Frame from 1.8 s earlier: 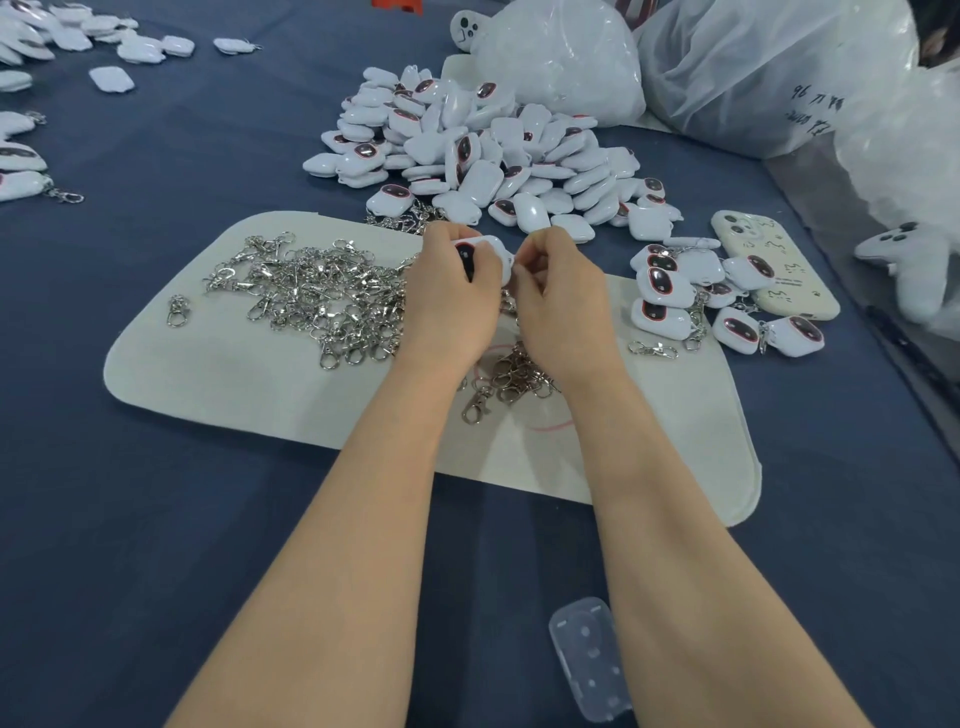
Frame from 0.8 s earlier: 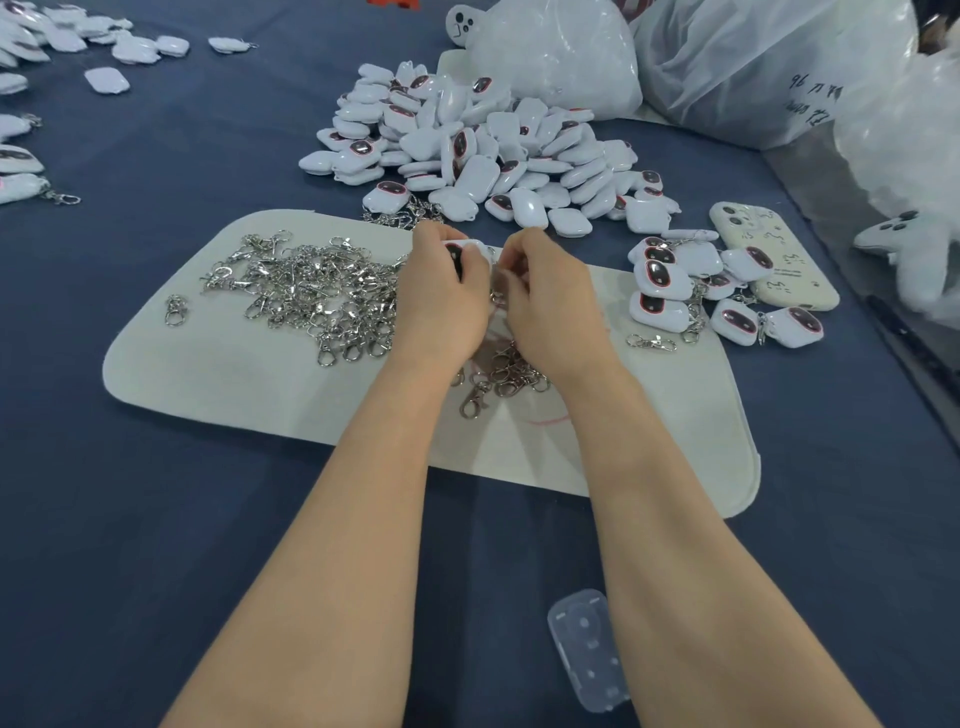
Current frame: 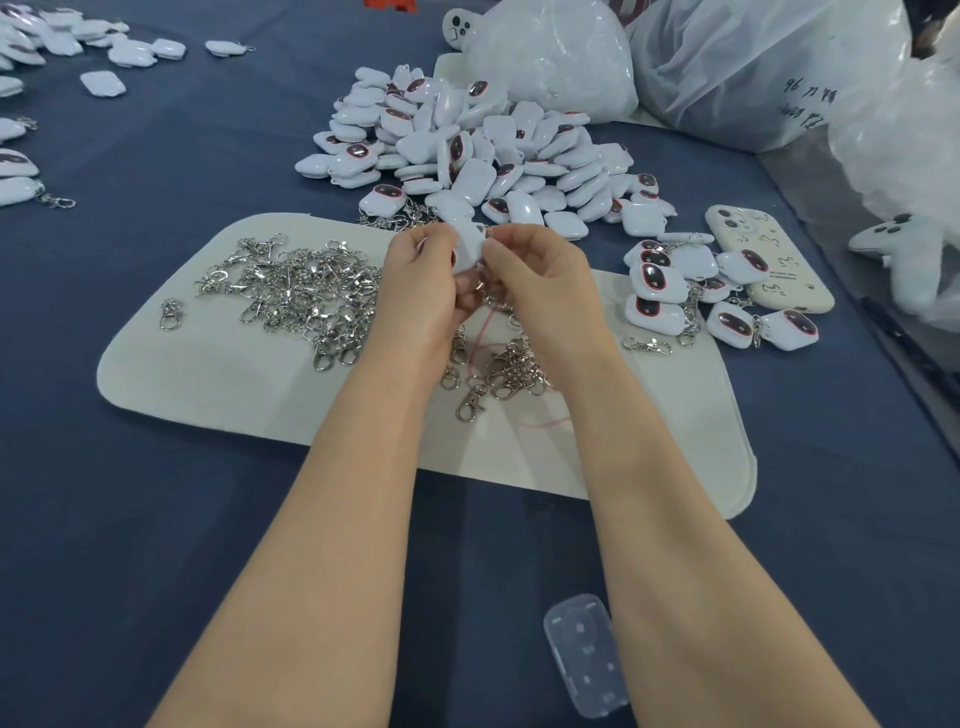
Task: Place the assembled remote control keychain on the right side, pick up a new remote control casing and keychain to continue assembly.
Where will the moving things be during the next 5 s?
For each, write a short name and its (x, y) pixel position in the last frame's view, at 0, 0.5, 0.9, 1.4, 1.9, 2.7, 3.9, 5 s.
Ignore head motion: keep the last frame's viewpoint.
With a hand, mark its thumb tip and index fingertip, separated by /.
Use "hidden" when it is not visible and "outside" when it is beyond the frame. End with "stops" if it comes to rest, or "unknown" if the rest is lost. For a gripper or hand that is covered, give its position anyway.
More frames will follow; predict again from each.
white remote casing with dark red oval: (465, 245) (473, 239) (462, 255) (474, 243) (474, 251) (464, 251) (462, 243) (685, 246)
left hand: (449, 233)/(453, 231) (479, 228)/(482, 222) (446, 244)/(455, 239) (477, 227)/(475, 222) (464, 241)/(474, 245) (452, 232)/(459, 231) (460, 221)/(463, 217) (495, 217)/(495, 208)
right hand: (485, 247)/(483, 241) (505, 248)/(499, 257) (489, 256)/(482, 250) (515, 244)/(503, 253) (499, 242)/(495, 233) (504, 250)/(491, 274) (513, 246)/(501, 250) (521, 233)/(513, 204)

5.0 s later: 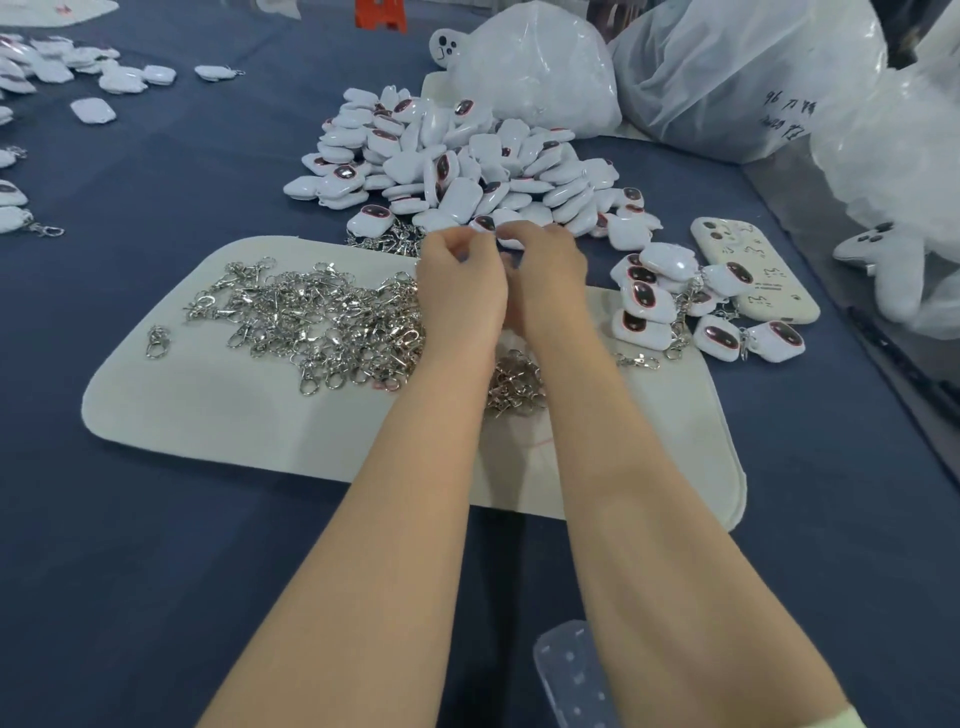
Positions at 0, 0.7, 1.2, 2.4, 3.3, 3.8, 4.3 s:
white remote casing with dark red oval: (509, 228) (495, 231) (441, 285) (446, 284) (433, 282) stops
metal keychain clasp with ring: hidden hidden (507, 325) (526, 253) (508, 266) (495, 278) (489, 284)
left hand: (479, 237)/(479, 228) (471, 232)/(494, 248) (427, 276)/(431, 268) (490, 270)/(498, 265) (475, 280)/(475, 282) (470, 278)/(473, 276) (460, 274)/(468, 273)
right hand: (506, 251)/(498, 222) (505, 225)/(517, 222) (493, 319)/(493, 311) (527, 255)/(525, 242) (512, 263)/(516, 256) (505, 272)/(514, 266) (486, 279)/(481, 274)

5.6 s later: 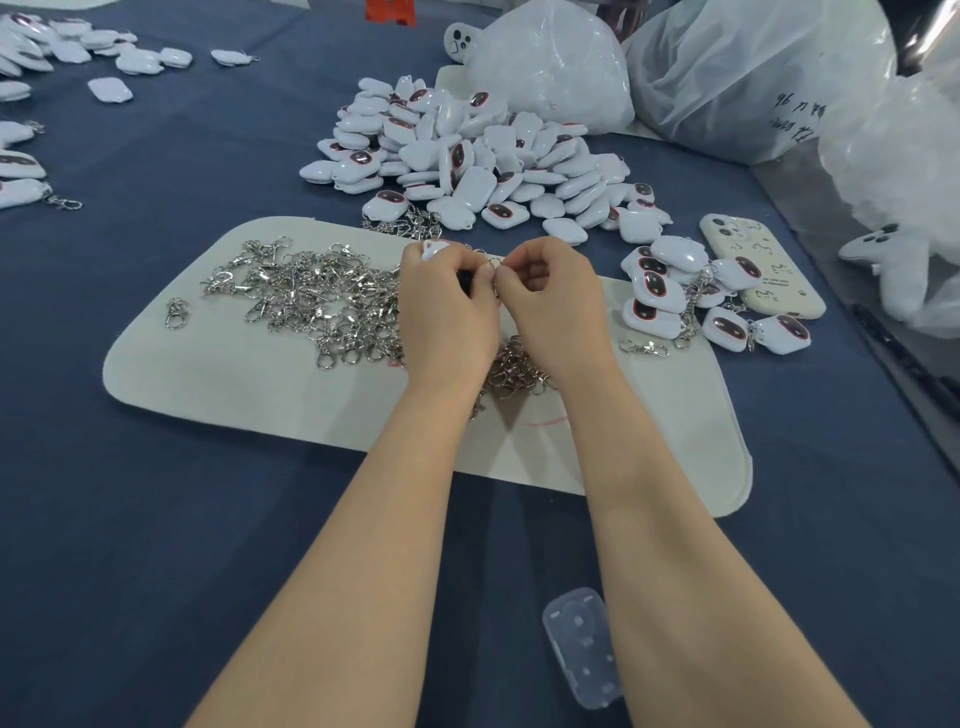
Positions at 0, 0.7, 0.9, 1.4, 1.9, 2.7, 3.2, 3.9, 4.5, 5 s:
white remote casing with dark red oval: (451, 266) (451, 267) (455, 259) (455, 273) (455, 271) (469, 273) (481, 266) (480, 280) (473, 281) (473, 287)
metal keychain clasp with ring: (498, 267) (502, 273) (503, 274) (499, 265) (496, 262) (509, 274) (516, 281) (509, 287) stops
left hand: (473, 261)/(480, 264) (475, 258)/(482, 261) (484, 265)/(487, 263) (485, 253)/(492, 255) (485, 251)/(491, 252) (480, 249)/(480, 223) (485, 252)/(495, 237) (487, 268)/(484, 251) (479, 270)/(478, 252) (479, 276)/(476, 260)
right hand: (498, 267)/(501, 263) (498, 272)/(502, 265) (503, 283)/(500, 276) (494, 264)/(501, 255) (497, 260)/(501, 255) (525, 258)/(528, 255) (534, 266)/(532, 265) (516, 282)/(511, 278) stops

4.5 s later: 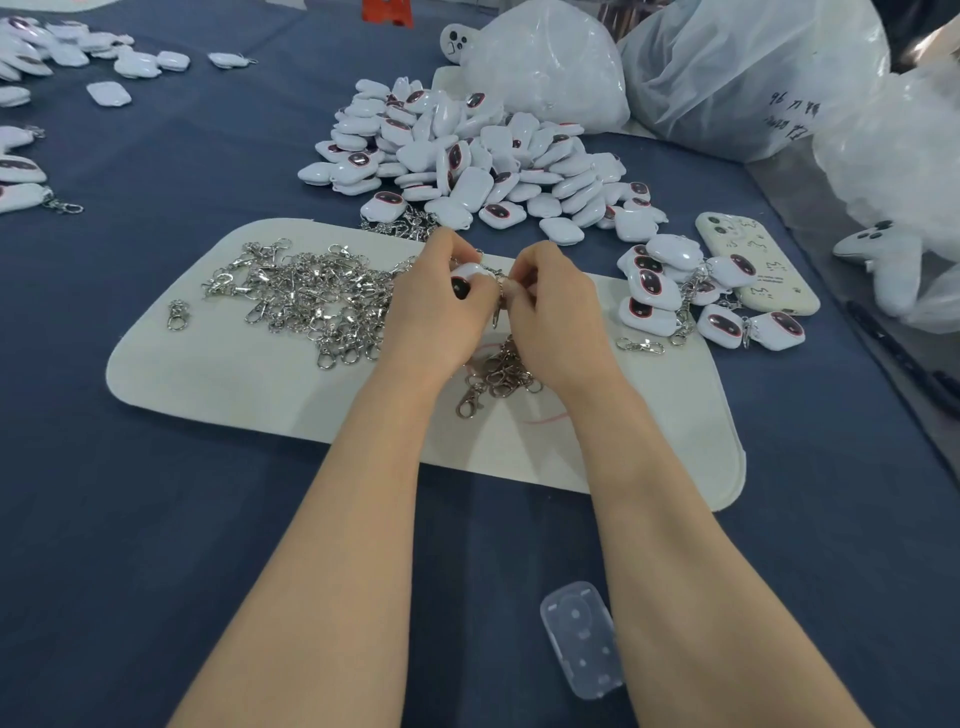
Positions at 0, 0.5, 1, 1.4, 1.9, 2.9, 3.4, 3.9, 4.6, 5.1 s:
white remote casing with dark red oval: (471, 281) (471, 287) (477, 288) (470, 289) (484, 276) (485, 271) (473, 272) (475, 268) (487, 271) (460, 258)
metal keychain clasp with ring: (499, 290) (499, 287) (502, 287) (495, 291) (502, 282) (511, 262) (519, 276) (504, 253) (508, 266) (497, 272)
left hand: (476, 269)/(475, 252) (477, 276)/(473, 260) (483, 275)/(484, 260) (476, 277)/(471, 257) (471, 260)/(477, 253) (486, 254)/(497, 255) (470, 250)/(484, 242) (483, 247)/(494, 251) (486, 250)/(494, 257) (463, 232)/(468, 233)
right hand: (516, 285)/(509, 281) (515, 282)/(510, 277) (516, 282)/(511, 277) (506, 293)/(499, 289) (505, 265)/(495, 258) (512, 253)/(499, 251) (504, 274)/(494, 267) (519, 244)/(494, 242) (522, 242)/(509, 240) (503, 261)/(491, 252)

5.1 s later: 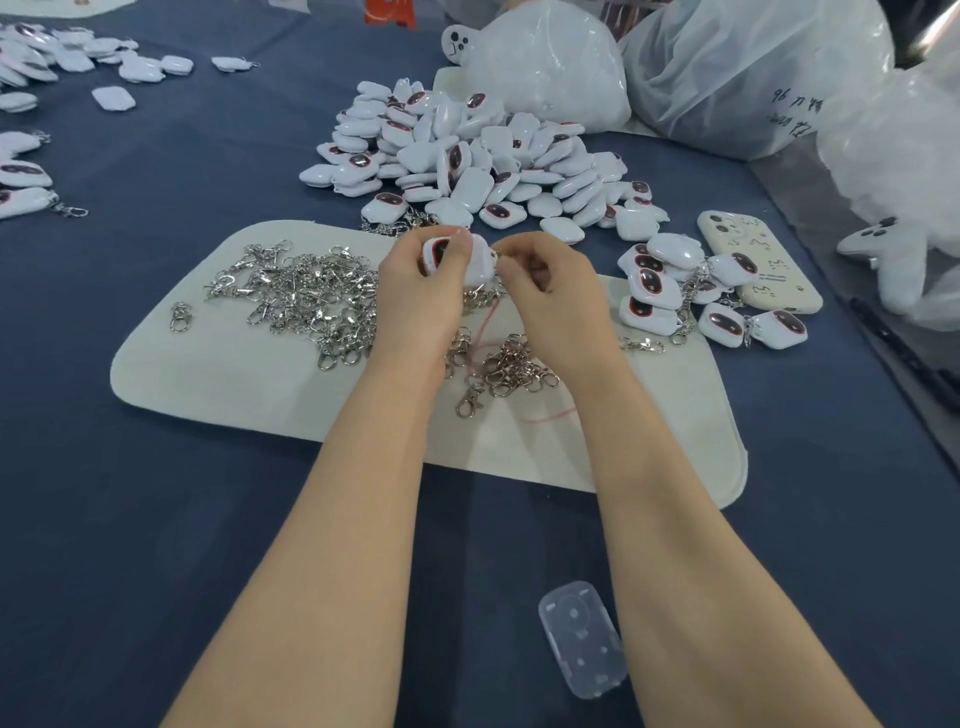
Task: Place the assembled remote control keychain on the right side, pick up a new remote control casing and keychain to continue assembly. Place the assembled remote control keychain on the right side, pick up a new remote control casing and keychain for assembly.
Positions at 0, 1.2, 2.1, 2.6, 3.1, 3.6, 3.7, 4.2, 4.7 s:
white remote casing with dark red oval: (459, 258) (467, 245) (713, 273) (730, 320) stops
white remote casing with dark red oval: (562, 228) (562, 228) (562, 228) (554, 225) (547, 222) (400, 255) (394, 247) (447, 246) (453, 245)
metal keychain clasp with ring: (497, 272) (505, 267) (638, 326) (710, 357) stops
metal keychain clasp with ring: hidden hidden hidden hidden hidden hidden (455, 323) (510, 263) (512, 245)
left hand: (462, 233)/(467, 233) (483, 223)/(488, 213) (473, 251)/(485, 244) (504, 220)/(510, 210) (497, 231)/(497, 223) (404, 266)/(407, 255) (394, 254)/(398, 244) (445, 252)/(441, 238) (502, 248)/(503, 246)
right hand: (503, 261)/(490, 252) (518, 257)/(504, 257) (698, 269)/(746, 244) (527, 239)/(526, 217) (566, 212)/(568, 209) (458, 316)/(474, 282) (429, 338)/(444, 293) (522, 265)/(514, 265) (535, 250)/(518, 239)

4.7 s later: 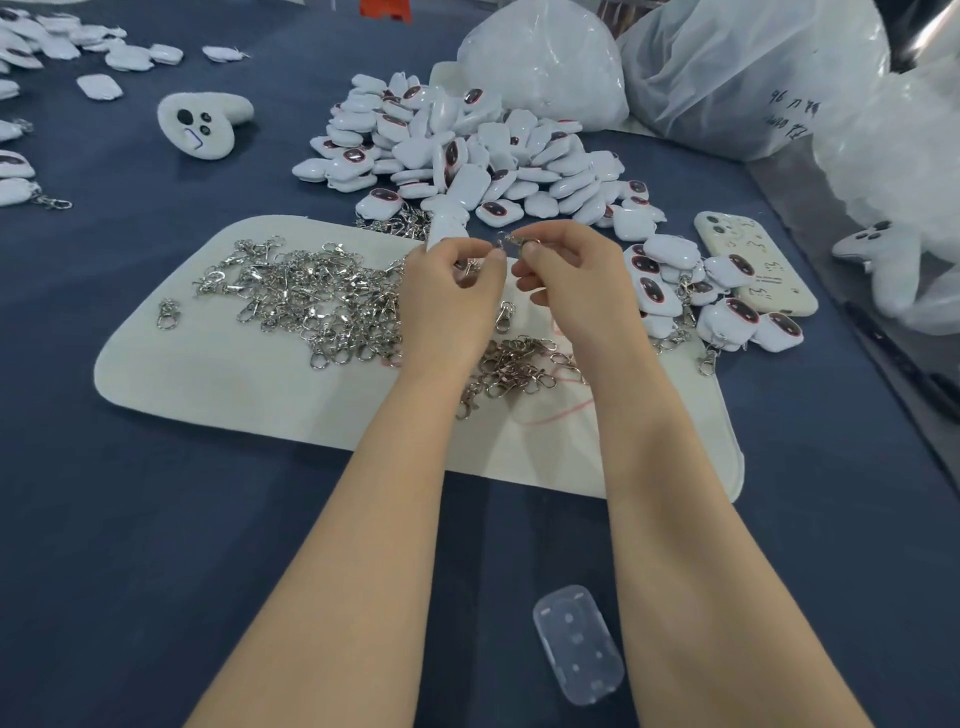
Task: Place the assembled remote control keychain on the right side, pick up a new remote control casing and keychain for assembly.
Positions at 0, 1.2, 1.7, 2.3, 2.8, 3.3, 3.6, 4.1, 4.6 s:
white remote casing with dark red oval: (450, 243) (433, 254) (445, 253) (436, 249) (441, 244) (445, 248) (440, 246) (446, 255) (461, 253)
metal keychain clasp with ring: (510, 245) (525, 294) (520, 259) (497, 243) (494, 245) (497, 247) (491, 250) (498, 261) (522, 252)
left hand: (499, 247)/(501, 245) (442, 250)/(419, 238) (509, 246)/(510, 250) (487, 243)/(489, 245) (485, 242)/(487, 244) (489, 248)/(492, 248) (477, 247)/(482, 253) (483, 253)/(490, 260) (467, 246)/(463, 208)
right hand: (532, 250)/(516, 238) (531, 306)/(531, 290) (529, 247)/(526, 239) (518, 241)/(510, 232) (504, 248)/(497, 241) (504, 251)/(497, 254) (500, 255)/(496, 250) (495, 262)/(503, 255) (526, 252)/(530, 252)

